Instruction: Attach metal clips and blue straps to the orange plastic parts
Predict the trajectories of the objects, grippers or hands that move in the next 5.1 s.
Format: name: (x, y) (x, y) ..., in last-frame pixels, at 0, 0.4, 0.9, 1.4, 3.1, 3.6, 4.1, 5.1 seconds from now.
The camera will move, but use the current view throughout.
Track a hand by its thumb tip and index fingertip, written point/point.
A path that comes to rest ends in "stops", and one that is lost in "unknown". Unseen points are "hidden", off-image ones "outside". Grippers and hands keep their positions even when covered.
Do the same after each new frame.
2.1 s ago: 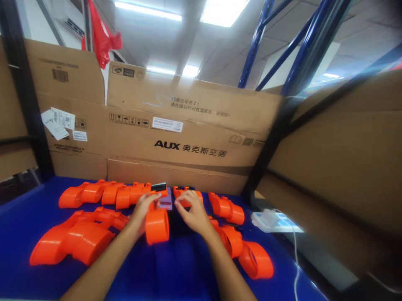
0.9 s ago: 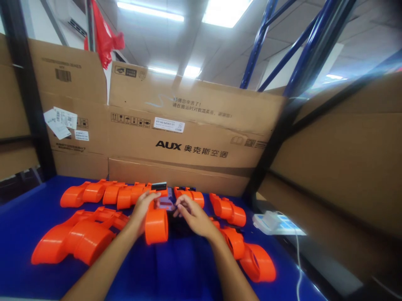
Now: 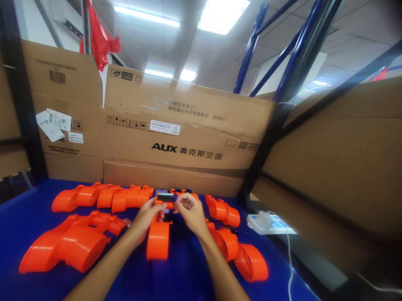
orange plastic ring part: (159, 234) (161, 234) (162, 236) (162, 234) (162, 241) (161, 246) (158, 235) (152, 227)
blue strap: (178, 199) (181, 198) (182, 195) (179, 196) (176, 201) (170, 205) (159, 196) (148, 191)
left hand: (166, 202)/(164, 205) (167, 202)/(166, 202) (168, 203)/(168, 202) (168, 202)/(167, 199) (173, 209)/(168, 191) (174, 210)/(173, 197) (164, 196)/(168, 194) (149, 188)/(161, 190)
right hand: (176, 199)/(179, 202) (184, 195)/(185, 195) (184, 197)/(185, 191) (177, 198)/(179, 193) (180, 201)/(176, 188) (175, 202)/(175, 198) (184, 194)/(179, 198) (169, 242)/(173, 241)

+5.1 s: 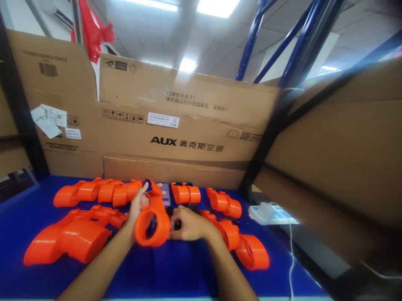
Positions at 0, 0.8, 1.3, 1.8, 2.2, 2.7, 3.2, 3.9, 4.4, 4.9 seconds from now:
orange plastic ring part: (153, 220) (158, 231) (156, 225) (168, 223) (178, 209) (178, 204) (171, 192) (171, 190) (179, 207) (164, 196)
blue strap: (148, 185) (158, 193) (153, 190) (158, 193) (170, 196) (173, 195) (171, 198) (169, 197) (173, 193) (154, 188)
blue strap: (175, 222) (178, 208) (174, 202) (179, 197) (181, 193) (182, 194) (180, 200) (178, 199) (180, 191) (158, 187)
left hand: (149, 182)/(161, 184) (162, 190)/(170, 189) (155, 186)/(167, 185) (161, 192)/(167, 186) (167, 196)/(164, 183) (167, 197)/(163, 181) (167, 196)/(162, 181) (165, 195)/(159, 185) (165, 201)/(164, 183) (152, 185)/(149, 190)
right hand: (170, 234)/(175, 232) (187, 196)/(190, 202) (185, 188)/(179, 193) (182, 191)/(181, 188) (180, 197)/(181, 188) (178, 199)/(179, 186) (174, 206)/(176, 186) (172, 206)/(175, 186) (184, 195)/(178, 188) (173, 212)/(176, 189)

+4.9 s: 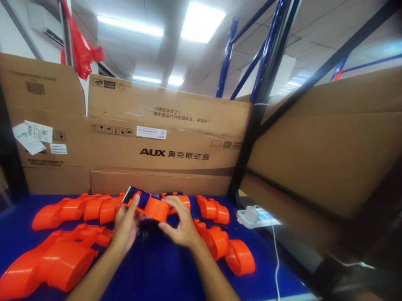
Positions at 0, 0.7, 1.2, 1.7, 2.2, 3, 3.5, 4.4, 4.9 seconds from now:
orange plastic ring part: (152, 207) (199, 191) (194, 201) (195, 204) stops
orange plastic ring part: (207, 207) (207, 207) (207, 207) (208, 211) (204, 185) (129, 214) stops
left hand: (140, 197)/(138, 202) (142, 202)/(150, 204) (142, 202)/(150, 206) (144, 203)/(151, 208) (146, 203)/(153, 205) (127, 195)/(139, 200) stops
right hand: (161, 224)/(164, 200) (202, 184)/(210, 184) (193, 192)/(200, 191) (211, 217)/(200, 201) (209, 197)/(205, 182) (154, 275)/(152, 249) (154, 271)/(153, 256) (157, 239)/(157, 236) (146, 230)/(152, 224)

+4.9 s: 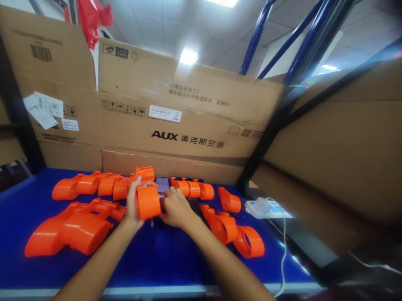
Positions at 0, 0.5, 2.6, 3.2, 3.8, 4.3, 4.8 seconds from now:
orange plastic ring part: (148, 196) (147, 196) (166, 216) (163, 213) (146, 199) (160, 209) (169, 220)
silver metal clip: hidden hidden (182, 182) (171, 178) (148, 169) (161, 176) (167, 183)
black clip: hidden hidden hidden hidden (170, 207) (181, 182) (177, 186)
left hand: (141, 176)/(153, 183) (140, 176)/(153, 183) (169, 187)/(171, 183) (164, 185)/(166, 178) (143, 175)/(152, 183) (159, 182)/(160, 182) (171, 193)/(170, 185)

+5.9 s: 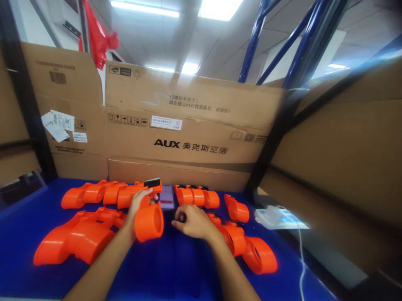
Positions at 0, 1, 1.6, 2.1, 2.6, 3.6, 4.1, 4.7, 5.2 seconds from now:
orange plastic ring part: hidden (153, 220) (154, 220) (156, 222) (163, 227) stops
silver metal clip: hidden (155, 180) (156, 181) (159, 183) (166, 187) stops
black clip: hidden (156, 185) (156, 185) (159, 187) (166, 192) stops
blue strap: hidden hidden hidden (179, 214) (181, 197) (183, 193) (178, 194) (177, 199) (177, 199)
right hand: (175, 222)/(178, 220) (176, 225)/(178, 226) (178, 232)/(180, 226) (182, 215)/(183, 219) (185, 196)/(185, 195) (185, 193)/(185, 186) (177, 198)/(177, 191) (176, 201)/(176, 198) (179, 203)/(175, 199)

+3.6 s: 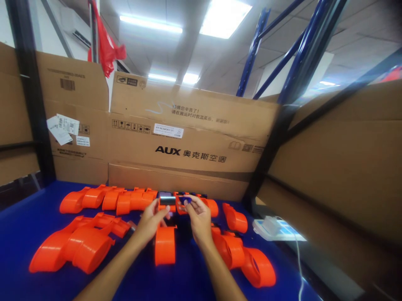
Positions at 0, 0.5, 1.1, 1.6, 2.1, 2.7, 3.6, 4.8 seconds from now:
orange plastic ring part: (165, 237) (165, 236) (164, 236) (164, 236) (165, 242) (164, 252) (156, 236) (162, 240)
blue strap: (183, 201) (178, 202) (176, 206) (177, 207) (179, 204) (172, 210) (159, 197) (165, 201)
blue strap: hidden hidden hidden hidden hidden hidden (182, 234) (176, 206)
left hand: (171, 205)/(170, 203) (170, 204)/(169, 201) (169, 204)/(168, 201) (167, 203)/(168, 204) (171, 206)/(170, 197) (176, 213)/(177, 203) (157, 197)/(166, 194) (164, 201)/(168, 198)
right hand: (185, 201)/(185, 194) (177, 206)/(177, 198) (176, 208)/(176, 206) (178, 211)/(175, 207) (189, 202)/(187, 194) (178, 207)/(179, 205) (188, 236)/(185, 231) (180, 211)/(179, 194)

